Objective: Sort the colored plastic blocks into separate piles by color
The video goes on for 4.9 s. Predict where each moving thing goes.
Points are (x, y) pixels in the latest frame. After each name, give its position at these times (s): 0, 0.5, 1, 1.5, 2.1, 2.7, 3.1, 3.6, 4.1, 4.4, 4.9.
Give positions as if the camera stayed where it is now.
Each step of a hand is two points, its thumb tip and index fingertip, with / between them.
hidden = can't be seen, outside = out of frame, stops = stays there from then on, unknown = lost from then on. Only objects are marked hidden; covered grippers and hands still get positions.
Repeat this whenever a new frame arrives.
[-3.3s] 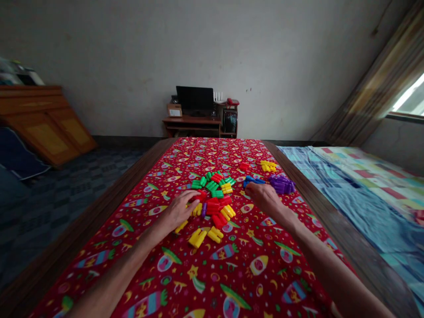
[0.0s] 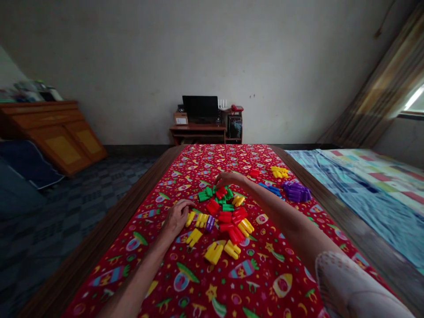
green plastic block: hidden (234, 190) (238, 196) (299, 203) hidden hidden hidden hidden hidden hidden hidden
green plastic block: (227, 208) (227, 208) (227, 208) (227, 208) (232, 218) (286, 221) hidden hidden hidden hidden hidden
green plastic block: hidden hidden hidden hidden hidden (233, 204) (233, 204) (241, 202) (300, 214) (296, 215) hidden
green plastic block: hidden hidden hidden hidden hidden hidden (220, 201) (219, 198) (294, 237) (305, 242) (305, 242)
left hand: (187, 206)/(194, 207) (188, 206)/(194, 207) (200, 203)/(204, 200) (223, 217)/(226, 214) (232, 222)/(234, 221) (218, 209)/(221, 208) (221, 206)/(223, 193) (220, 201)/(219, 199) (290, 244)/(292, 228) (295, 233)/(294, 222) (208, 196)/(210, 186)
right hand: (217, 187)/(217, 186) (233, 182)/(230, 185) (238, 196)/(233, 193) (299, 198)/(294, 198) (287, 209)/(278, 207) (288, 218)/(287, 216) (255, 209)/(253, 215) (242, 208)/(238, 203) (303, 218)/(295, 207) (302, 215)/(293, 208) (253, 196)/(246, 198)

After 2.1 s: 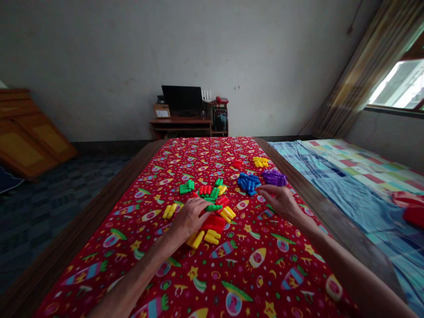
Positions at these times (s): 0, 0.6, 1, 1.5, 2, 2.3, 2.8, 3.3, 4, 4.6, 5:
green plastic block: (214, 208) (263, 205) hidden hidden hidden hidden hidden hidden hidden hidden hidden
green plastic block: hidden (215, 194) (215, 194) (220, 192) (274, 197) (270, 199) hidden hidden hidden hidden hidden
green plastic block: hidden hidden (201, 192) (199, 189) (267, 218) (276, 221) (276, 221) (276, 221) (276, 221) hidden hidden
green plastic block: (219, 183) (219, 183) (219, 183) (219, 183) (219, 183) (219, 183) (219, 183) (222, 178) (282, 210) hidden hidden
green plastic block: (191, 185) (191, 185) (191, 185) (191, 185) (191, 185) (191, 185) (191, 185) (191, 189) (193, 187) (234, 195) (266, 197)
left hand: (212, 211)/(215, 209) (198, 200)/(202, 198) (204, 198)/(206, 185) (201, 192)/(200, 191) (265, 224)/(266, 211) (269, 214)/(269, 205) (190, 188)/(192, 179) (191, 191)/(194, 188) (189, 188)/(192, 185) (214, 194)/(215, 194) (183, 199)/(187, 191)
right hand: (261, 194)/(254, 193) (264, 202)/(263, 200) (234, 197)/(233, 202) (222, 196)/(218, 192) (276, 201)/(270, 192) (275, 198)/(268, 193) (232, 185)/(226, 187) (222, 183)/(219, 180) (275, 213)/(271, 209) (236, 200)/(233, 199) (278, 202)/(274, 197)

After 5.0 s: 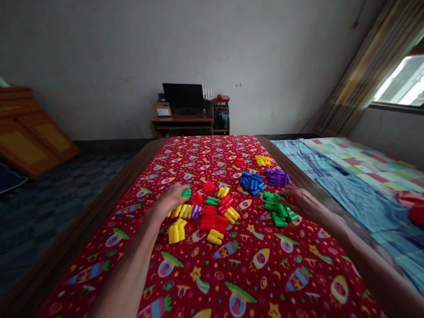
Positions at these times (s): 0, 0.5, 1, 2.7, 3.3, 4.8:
green plastic block: (187, 193) (210, 187) (262, 217) (269, 220) hidden hidden
left hand: (185, 198)/(189, 190) (213, 193)/(211, 180) (215, 190)/(216, 185) (206, 195)/(209, 188) (205, 198)/(213, 187) (198, 191)/(199, 191)
right hand: (281, 202)/(277, 197) (272, 197)/(265, 194) (262, 213)/(261, 215) unknown

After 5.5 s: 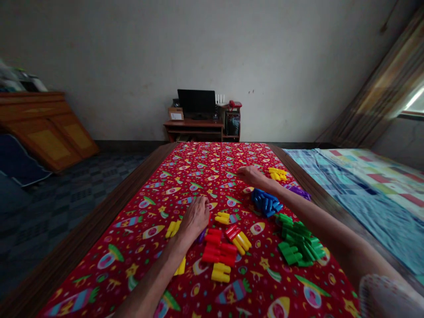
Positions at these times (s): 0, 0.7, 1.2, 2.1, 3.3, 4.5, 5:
purple plastic block: (201, 235) (201, 235) (201, 235) (201, 235) (202, 233) (299, 191) hidden
yellow plastic block: (223, 217) (223, 217) (223, 217) (223, 217) (223, 217) (223, 217) (224, 207)
red plastic block: (233, 231) (234, 232) (256, 173) (253, 176) hidden hidden hidden
left hand: (207, 207)/(210, 208) (207, 222)/(213, 207) (206, 203)/(207, 205) (213, 217)/(213, 208) (184, 215)/(187, 208) (188, 212)/(189, 209) (188, 212)/(188, 207)
right hand: (241, 177)/(242, 183) (235, 231)/(230, 229) (262, 176)/(263, 179) (258, 172)/(259, 175) (201, 238)/(198, 231) (298, 183)/(295, 185) (230, 210)/(219, 211)

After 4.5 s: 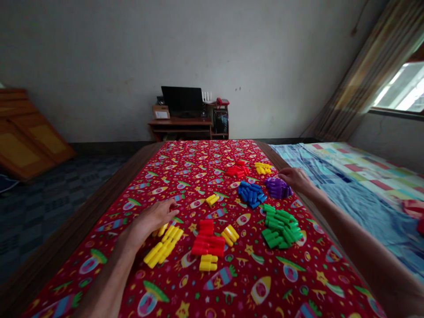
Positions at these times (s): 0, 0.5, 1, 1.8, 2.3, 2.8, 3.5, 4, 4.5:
yellow plastic block: (212, 200) (209, 201) (257, 163) (258, 167) hidden hidden hidden hidden hidden
yellow plastic block: (230, 235) (230, 235) (230, 235) (230, 235) (229, 230) (260, 166) (262, 167) hidden hidden
bunch of red plastic blocks: (208, 241) (208, 241) (208, 241) (208, 241) (208, 241) (208, 241) (202, 240) (209, 215) (216, 200)
bunch of yellow plastic blocks: (164, 244) (164, 244) (164, 244) (164, 244) (164, 244) (164, 244) (165, 242) (191, 211) (199, 194)
yellow plastic block: (209, 263) (209, 263) (209, 263) (209, 263) (209, 263) (209, 263) (207, 267) (208, 224) (209, 197)
left hand: (175, 211)/(176, 207) (175, 210)/(175, 206) (175, 210)/(175, 209) (175, 210)/(175, 210) (176, 209)/(176, 209) (175, 209)/(173, 210) (167, 247)/(171, 219) (198, 214)/(196, 199) (203, 190)/(202, 185)
right hand: (279, 175)/(277, 177) (216, 205)/(206, 207) (257, 161)/(258, 167) (220, 212)/(216, 213) (236, 235)/(222, 224) (261, 167)/(262, 163) (207, 289)/(186, 261) (201, 217)/(197, 208) (218, 200)/(210, 195)

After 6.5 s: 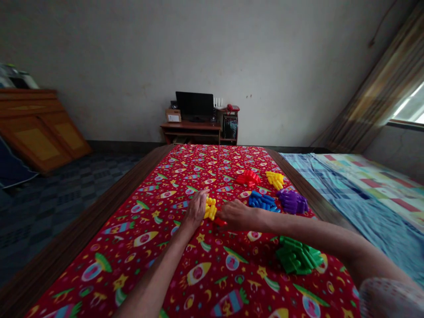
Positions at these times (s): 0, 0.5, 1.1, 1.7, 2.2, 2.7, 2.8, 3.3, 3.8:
bunch of red plastic blocks: (221, 219) (238, 182) (242, 187) (243, 185) (245, 184) (244, 180) (243, 182) (243, 180) hidden
right hand: (219, 229)/(222, 220) (235, 179)/(235, 183) (242, 189)/(238, 185) (243, 188)/(237, 183) (208, 220)/(202, 206) (237, 192)/(236, 187) (241, 191)/(240, 186) (247, 179)/(246, 182) (234, 186)/(233, 188)

